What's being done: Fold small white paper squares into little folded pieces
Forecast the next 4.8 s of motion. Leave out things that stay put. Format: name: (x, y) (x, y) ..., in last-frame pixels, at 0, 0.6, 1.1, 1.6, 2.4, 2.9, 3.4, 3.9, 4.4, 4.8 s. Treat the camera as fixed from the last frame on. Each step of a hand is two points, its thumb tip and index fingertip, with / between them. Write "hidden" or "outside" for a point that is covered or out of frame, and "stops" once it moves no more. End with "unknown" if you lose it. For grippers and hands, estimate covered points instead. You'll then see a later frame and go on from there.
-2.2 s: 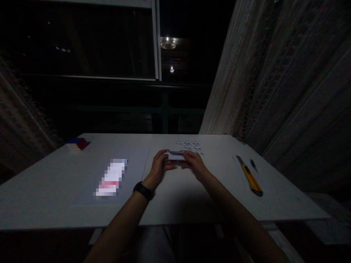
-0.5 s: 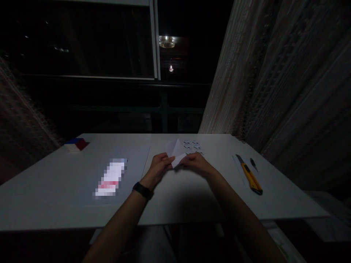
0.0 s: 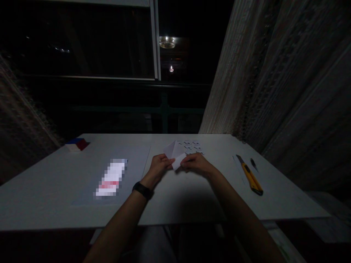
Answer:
right hand: (182, 166)/(181, 165) (182, 158)/(183, 160) (180, 157)/(182, 159) (182, 155)/(183, 158) (182, 155)/(185, 156) (182, 156)/(183, 154) (181, 156)/(183, 154) (179, 159)/(180, 155) (180, 158)/(185, 153) (178, 157)/(181, 158)

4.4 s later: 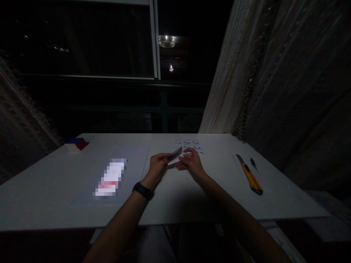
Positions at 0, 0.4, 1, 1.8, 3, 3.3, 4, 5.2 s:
white folded paper: (175, 156) (175, 156) (176, 153) (179, 154) (174, 152) (172, 151) (168, 151) (178, 154)
left hand: (174, 158)/(172, 155) (173, 158)/(171, 157) (177, 159)/(173, 163) (181, 162)/(177, 166) (177, 159)/(174, 162) (176, 158)/(173, 162) (175, 156)/(173, 163) (178, 160)/(175, 166)
right hand: (180, 157)/(185, 152) (178, 156)/(181, 158) (181, 156)/(183, 159) (183, 155)/(185, 151) (175, 162)/(178, 157) (174, 161)/(179, 156) (175, 161)/(176, 163) (182, 155)/(186, 150)

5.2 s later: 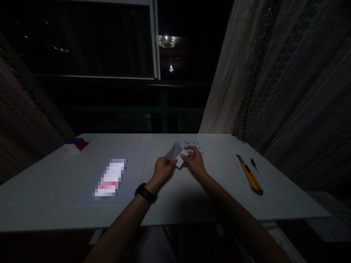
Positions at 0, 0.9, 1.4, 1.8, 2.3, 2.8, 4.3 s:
right hand: (182, 155)/(186, 150) (184, 154)/(186, 152) (182, 155)/(181, 153) (180, 157)/(181, 153) (181, 158)/(181, 154) (182, 159)/(183, 154) (176, 163)/(179, 155)

